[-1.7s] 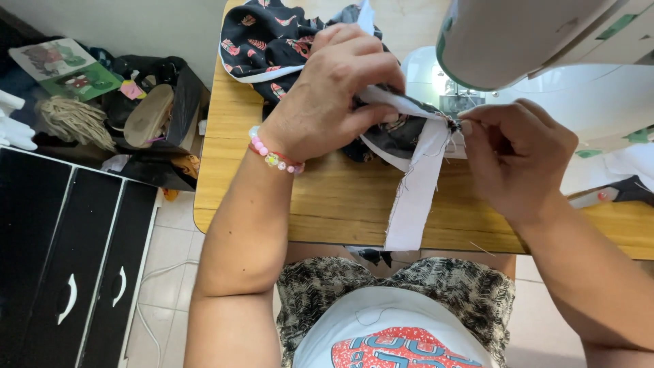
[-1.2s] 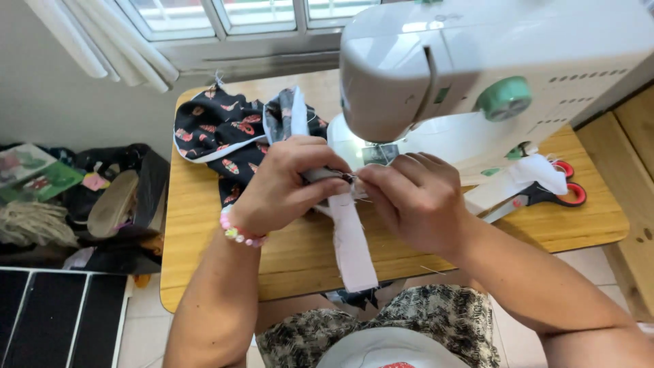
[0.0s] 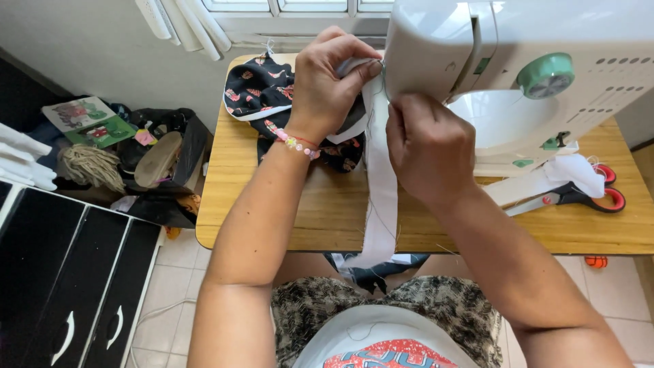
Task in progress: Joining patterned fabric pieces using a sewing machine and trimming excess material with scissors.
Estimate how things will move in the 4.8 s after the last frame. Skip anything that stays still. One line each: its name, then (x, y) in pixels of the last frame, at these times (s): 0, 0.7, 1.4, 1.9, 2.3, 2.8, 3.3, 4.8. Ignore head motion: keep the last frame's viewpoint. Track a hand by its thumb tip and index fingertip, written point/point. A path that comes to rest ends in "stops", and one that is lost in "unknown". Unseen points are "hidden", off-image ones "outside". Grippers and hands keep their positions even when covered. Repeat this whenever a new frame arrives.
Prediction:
black feather-print garment with white trim: (274, 102) (290, 128) (258, 121) (278, 110) (289, 122) (278, 181) (268, 184) (289, 156)
long white fabric strip: (380, 184) (341, 231) (342, 204) (377, 178) (349, 194) (357, 186) (337, 167) (298, 133)
left hand: (382, 63)/(378, 57) (326, 179)/(332, 175) (343, 113)/(336, 119) (376, 72)/(369, 78) (330, 154)/(315, 157) (306, 228)/(309, 219) (294, 214)/(295, 224) (265, 200)/(262, 203)
right hand: (393, 107)/(398, 109) (372, 173)/(371, 173) (390, 148)/(394, 150) (399, 130)/(399, 134) (337, 214)/(358, 155) (368, 174)/(346, 159) (358, 151)/(341, 146) (453, 219)/(448, 208)

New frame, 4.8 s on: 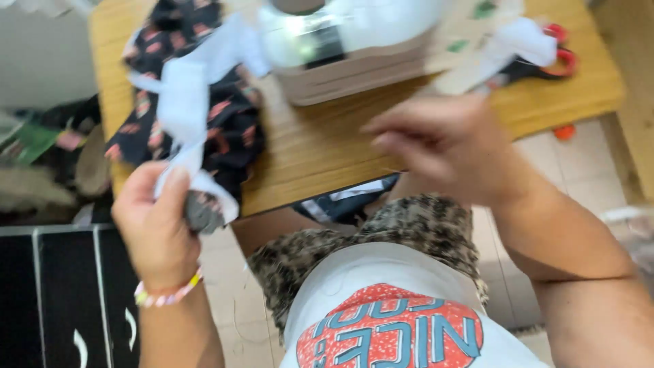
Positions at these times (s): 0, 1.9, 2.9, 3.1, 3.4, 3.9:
black feather-print garment with white trim: (194, 112) (177, 132) (152, 157) stops
long white fabric strip: (194, 82) (205, 104) (177, 128) (175, 128) (177, 131) (190, 129)
scissors with black and red handles: (516, 70) (475, 152) (296, 226) (297, 237) (294, 235) (279, 227)
left hand: (183, 170)/(182, 174) (208, 154)/(208, 156) (169, 187)/(185, 190) (164, 188)/(179, 196) (172, 189)/(188, 199) (198, 192)/(209, 198)
right hand: (381, 136)/(374, 124) (465, 201)/(450, 170) (321, 263)/(299, 242) (323, 275)/(302, 251) (315, 273)/(296, 250) (297, 269)/(282, 238)

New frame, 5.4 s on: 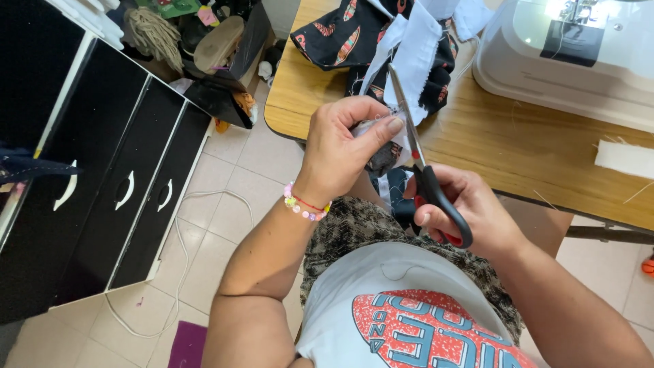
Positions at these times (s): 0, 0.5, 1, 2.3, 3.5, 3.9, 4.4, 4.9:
black feather-print garment with white trim: (366, 59) (375, 54) (405, 39) (418, 44) (435, 111) (424, 104) (419, 94) (465, 120)
long white fabric strip: (419, 51) (419, 51) (455, 49) outside hidden hidden hidden hidden
scissors with black and red handles: (425, 179) (639, 229) outside outside hidden hidden hidden hidden
left hand: (401, 116)/(395, 122) (368, 115)/(367, 98) (408, 121)/(415, 111) (392, 161)/(428, 158) (377, 92)/(381, 92) (330, 89)/(354, 59) (367, 40)/(378, 54) (426, 111)/(427, 108)
right hand: (412, 218)/(414, 200) (610, 267)/(597, 252) outside outside (552, 110)/(528, 108) (555, 75)/(547, 63) (443, 150)/(438, 116) (529, 97)/(523, 91)

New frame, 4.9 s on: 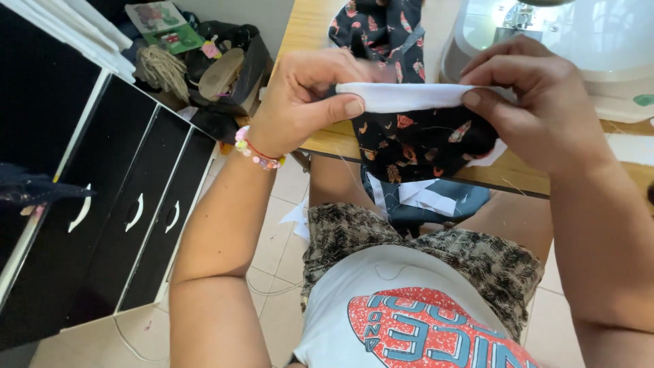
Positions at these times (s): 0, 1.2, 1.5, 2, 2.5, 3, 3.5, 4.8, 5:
black feather-print garment with white trim: (409, 112) (416, 111) (421, 110) (413, 117) (415, 124) (416, 120) (417, 119) (406, 86) (404, 86)
left hand: (362, 102)/(368, 101) (395, 86)/(378, 88) (399, 95)/(411, 75) (415, 86)/(424, 85) (429, 101)/(432, 89) (418, 95)/(425, 103) (432, 95)/(427, 97) (434, 131)/(430, 122) (428, 127)/(427, 117)
right hand: (468, 92)/(463, 88) (500, 98)/(463, 94) (516, 94)/(477, 78) (434, 105)/(433, 81) (450, 90)/(450, 91) (453, 91)/(442, 90) (469, 94)/(462, 101) (481, 123)/(474, 121) (487, 125)/(472, 122)

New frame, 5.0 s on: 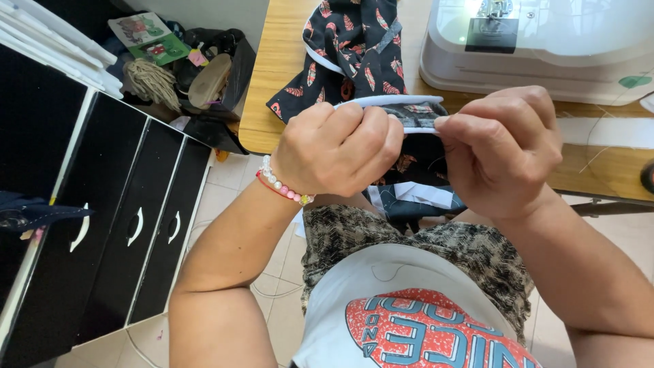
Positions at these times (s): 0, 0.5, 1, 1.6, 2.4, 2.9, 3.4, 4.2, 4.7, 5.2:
black feather-print garment with white trim: (368, 92) (387, 122) (387, 127) (387, 125) (386, 125) (392, 123) (399, 121) (384, 100) (376, 104) (324, 64)
left hand: (393, 135)/(394, 123) (397, 109)/(382, 107) (388, 99)/(374, 117) (393, 103)/(382, 116) (383, 107)/(390, 105) (380, 102)/(374, 102) (389, 110)/(382, 114) (395, 126)/(390, 132) (350, 85)/(351, 87) (362, 12)/(364, 7)
right hand: (457, 127)/(443, 123) (433, 114)/(435, 108) (432, 104)/(430, 116) (429, 109)/(434, 116) (431, 106)/(435, 111) (433, 108)/(436, 112) (431, 112)/(437, 116) (473, 138)/(450, 128) (407, 109)/(414, 107) (375, 55)/(379, 59)

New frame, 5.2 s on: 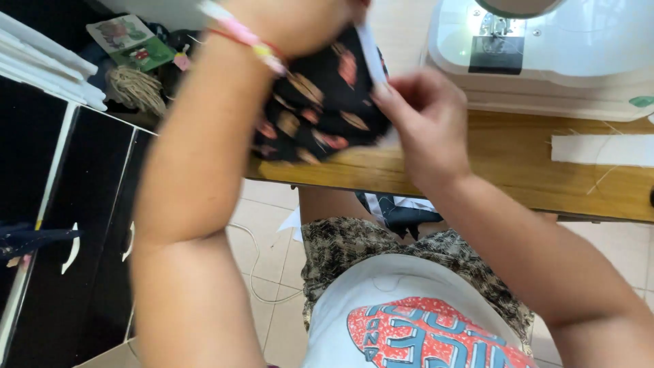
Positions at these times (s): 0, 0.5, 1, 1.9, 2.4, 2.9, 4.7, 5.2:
black feather-print garment with white trim: (322, 97) (330, 122) (335, 116) (382, 36) stops
left hand: (359, 33)/(360, 28) (394, 80)/(391, 69) (396, 85)/(391, 70) outside outside outside unknown
right hand: (376, 88)/(380, 90) (410, 135)/(405, 109) (409, 153)/(410, 129) (551, 168)/(549, 148) (561, 173)/(558, 155) outside outside unknown

